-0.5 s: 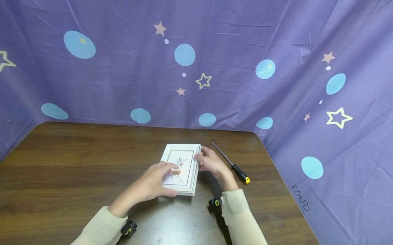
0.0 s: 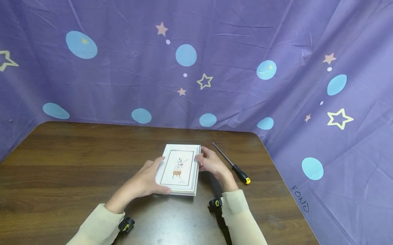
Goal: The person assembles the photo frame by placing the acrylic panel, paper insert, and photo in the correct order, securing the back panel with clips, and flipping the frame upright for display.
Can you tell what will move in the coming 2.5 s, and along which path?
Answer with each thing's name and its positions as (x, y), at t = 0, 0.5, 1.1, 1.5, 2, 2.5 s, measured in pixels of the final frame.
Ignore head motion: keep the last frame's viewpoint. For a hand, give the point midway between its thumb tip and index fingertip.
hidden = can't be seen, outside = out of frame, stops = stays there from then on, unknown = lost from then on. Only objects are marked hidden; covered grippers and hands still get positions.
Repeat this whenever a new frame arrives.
left hand: (163, 174) (161, 177) (160, 180) (159, 180) (154, 181) (152, 178)
right hand: (192, 152) (189, 157) (188, 157) (188, 159) (186, 161) (185, 160)

